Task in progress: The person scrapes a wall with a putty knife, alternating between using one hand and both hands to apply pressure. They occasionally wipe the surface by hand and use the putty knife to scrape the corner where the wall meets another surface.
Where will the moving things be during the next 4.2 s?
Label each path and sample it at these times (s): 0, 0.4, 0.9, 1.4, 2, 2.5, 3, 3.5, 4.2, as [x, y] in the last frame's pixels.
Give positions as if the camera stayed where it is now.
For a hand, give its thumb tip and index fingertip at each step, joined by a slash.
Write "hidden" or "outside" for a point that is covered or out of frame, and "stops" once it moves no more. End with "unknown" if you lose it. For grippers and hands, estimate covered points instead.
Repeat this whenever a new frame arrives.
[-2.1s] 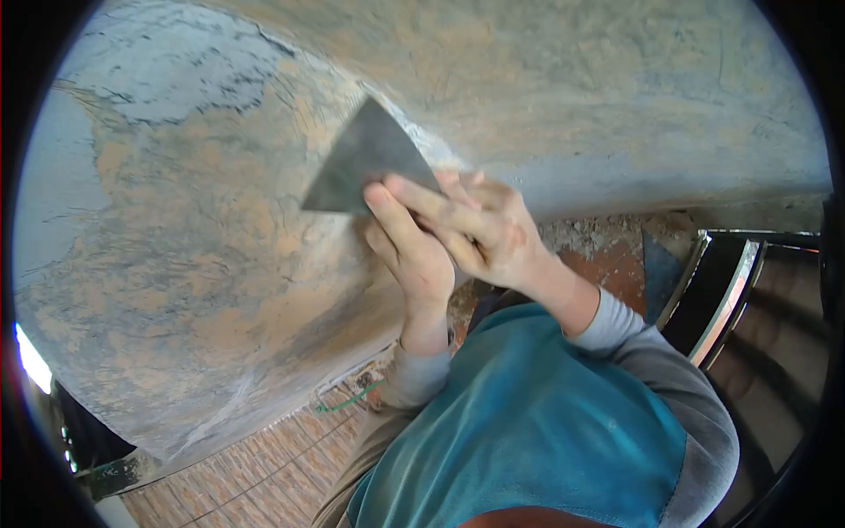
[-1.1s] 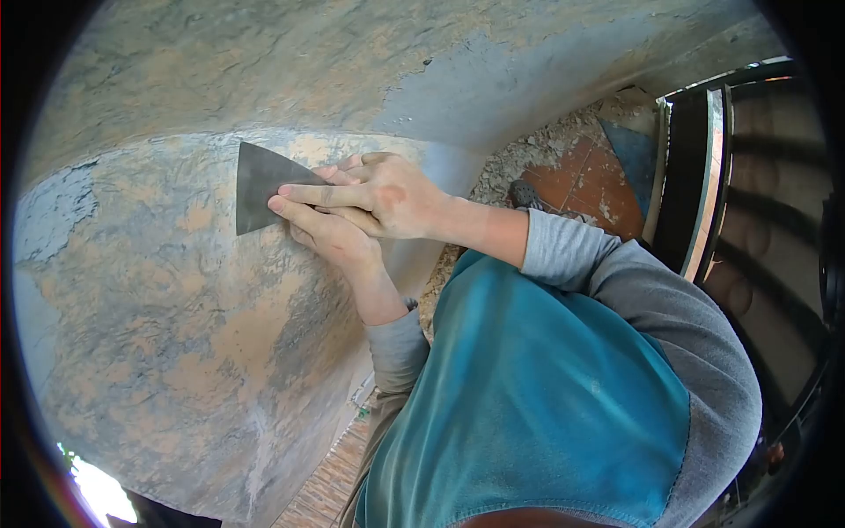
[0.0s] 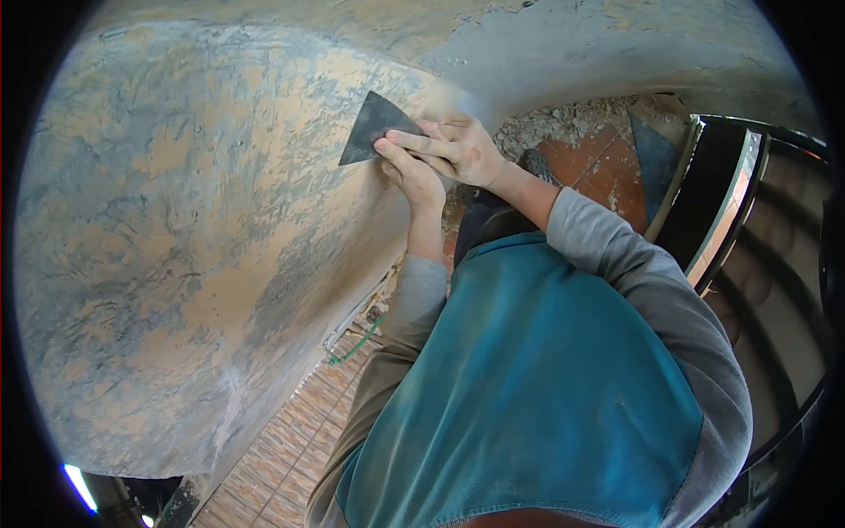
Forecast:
metal putty knife with orange wooden handle: [383, 132] [378, 136] [392, 129] [414, 127] [433, 120] [441, 112] [438, 110] [435, 118] [419, 161]
left hand: [379, 143]/[423, 127] [362, 149]/[418, 138] [376, 139]/[434, 143] [404, 133]/[445, 143] [425, 124]/[466, 145] [439, 110]/[465, 150] [439, 109]/[457, 148] [443, 120]/[439, 148] [434, 152]/[446, 162]
right hand: [424, 160]/[397, 138] [412, 172]/[384, 144] [423, 170]/[404, 138] [432, 168]/[420, 137] [443, 170]/[441, 135] [434, 169]/[449, 127] [427, 162]/[440, 125] [421, 175]/[436, 142] [440, 227]/[451, 185]

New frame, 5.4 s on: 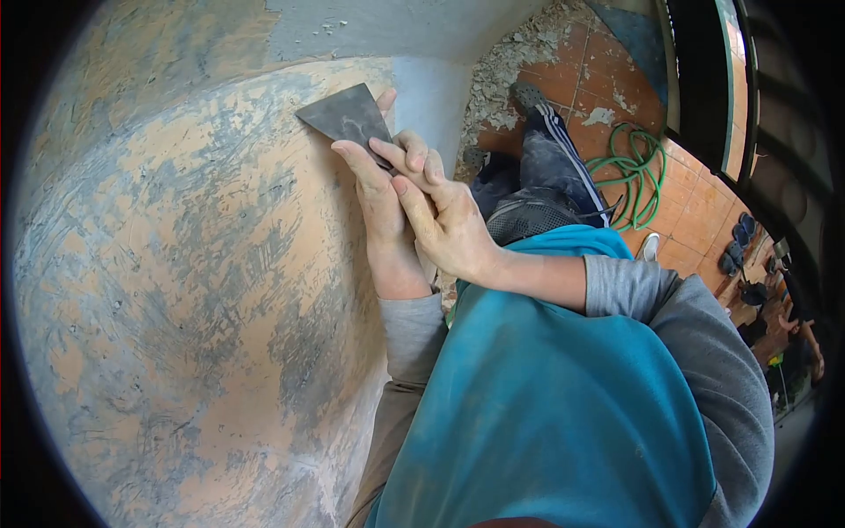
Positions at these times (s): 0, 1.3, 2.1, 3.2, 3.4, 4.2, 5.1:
metal putty knife with orange wooden handle: [354, 124] [343, 122] [146, 383] hidden hidden hidden [88, 433]
left hand: [324, 144]/[399, 102] [308, 130]/[365, 128] [143, 471]/[101, 395] unknown
right hand: [400, 185]/[382, 149] [373, 185]/[360, 145] [327, 388]/[213, 362] outside unknown

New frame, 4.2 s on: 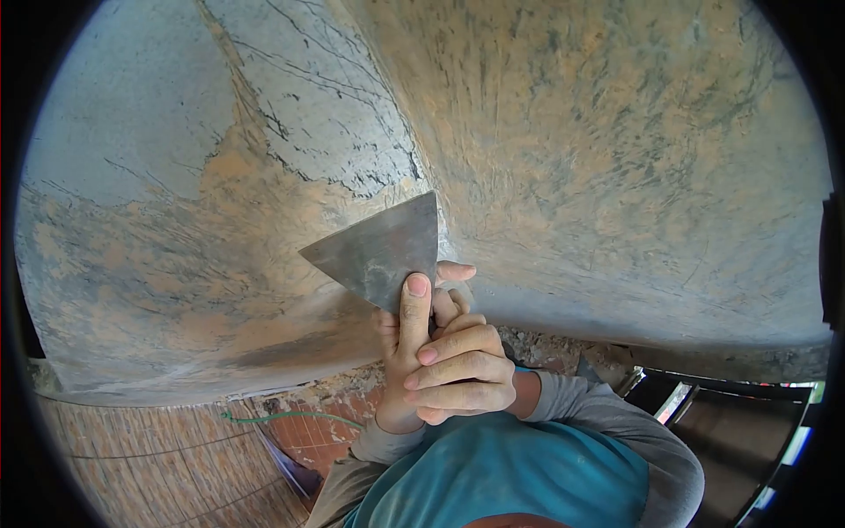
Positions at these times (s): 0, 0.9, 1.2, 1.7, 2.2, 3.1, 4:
metal putty knife with orange wooden handle: [392, 261] [353, 293] [351, 287] [356, 268] [367, 262] [267, 293] [293, 198]
left hand: [422, 300]/[442, 258] [371, 326]/[413, 308] [385, 321]/[429, 313] [377, 301]/[428, 295] [394, 289]/[435, 282] [347, 330]/[344, 397] [329, 275]/[399, 249]
right hand: [405, 370]/[422, 355] [356, 384]/[376, 368] [368, 431]/[379, 420] [382, 422]/[383, 404] [405, 420]/[401, 395] [324, 449]/[320, 461] [299, 436]/[307, 421]

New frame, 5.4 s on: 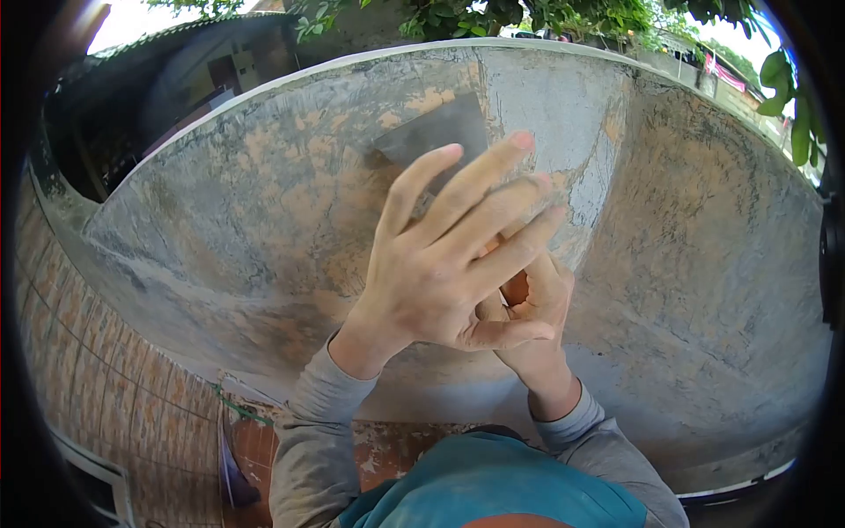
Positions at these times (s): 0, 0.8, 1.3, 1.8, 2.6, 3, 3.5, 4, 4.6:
metal putty knife with orange wooden handle: [442, 148] [456, 89] [454, 121] [455, 123] [460, 84] [470, 108] [471, 113] [477, 85] [462, 98]
left hand: [561, 320]/[558, 199] [479, 266]/[464, 192] [491, 292]/[461, 220] [495, 302]/[463, 226] [504, 252]/[470, 196] [513, 276]/[473, 214] [513, 268]/[474, 215] [523, 248]/[477, 188] [515, 255]/[464, 202]
right hand: [474, 269]/[485, 227] [449, 218]/[451, 199] [454, 257]/[455, 224] [460, 250]/[449, 237] [474, 214]/[464, 200] [488, 240]/[468, 225] [490, 225]/[469, 230] [493, 208]/[474, 237] [477, 223]/[456, 215]

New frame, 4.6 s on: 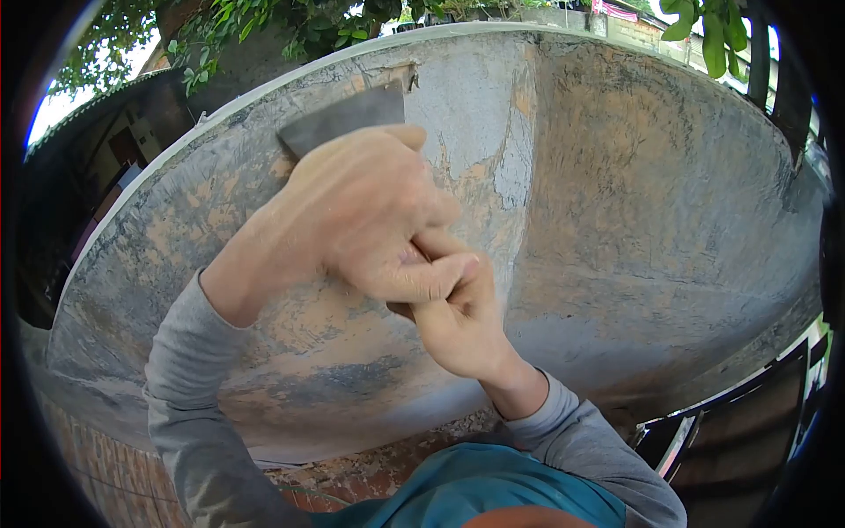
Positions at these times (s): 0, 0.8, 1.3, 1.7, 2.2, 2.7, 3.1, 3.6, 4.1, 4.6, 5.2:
metal putty knife with orange wooden handle: [351, 121] [367, 116] [368, 124] [481, 157] [504, 90] [480, 106] [476, 124] [488, 140] [635, 274] [583, 256] [564, 280]
left hand: [457, 275]/[385, 235] [456, 245]/[399, 219] [463, 253]/[406, 225] [430, 302]/[422, 231] [224, 142]/[192, 134] [212, 156]/[183, 145] [210, 153]/[177, 140] [217, 150]/[180, 138] [483, 188]/[457, 104] [486, 245]/[500, 189] [123, 234]/[83, 258]
right hand: [407, 256]/[382, 252] [418, 239]/[398, 248] [415, 248]/[401, 257] [495, 237]/[514, 167] [520, 174]/[533, 111] [478, 203]/[523, 141] [451, 207]/[492, 150] [451, 210]/[498, 158] [544, 308]/[588, 261] [559, 314]/[557, 288] [558, 328]/[552, 309]

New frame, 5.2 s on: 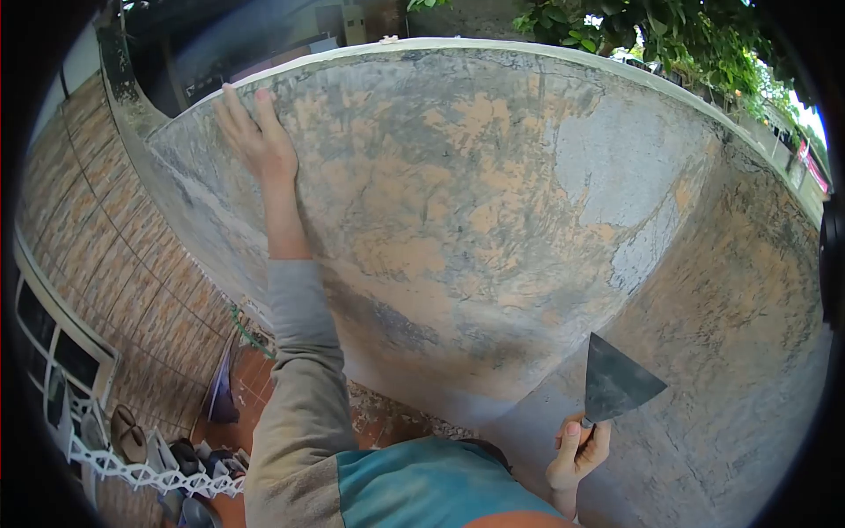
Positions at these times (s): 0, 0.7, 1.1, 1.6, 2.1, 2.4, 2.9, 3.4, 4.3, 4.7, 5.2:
metal putty knife with orange wooden handle: [611, 387] [574, 320] [344, 98] [320, 87] [287, 79] [331, 137] [488, 246] [516, 250] [534, 258] [521, 255] [543, 268]
left hand: [276, 91]/[232, 89] [266, 141]/[227, 114] [295, 182]/[259, 142] [284, 203]/[261, 162] [282, 200]/[263, 161] unknown
right hand: [571, 422]/[582, 403] [550, 370]/[561, 330] [362, 140]/[359, 117] [322, 128]/[322, 104] [292, 116]/[299, 107] [330, 150]/[340, 147] [442, 276]/[480, 250] [478, 311]/[516, 269] [428, 305]/[506, 299] [387, 294]/[406, 284] [417, 301]/[443, 294]

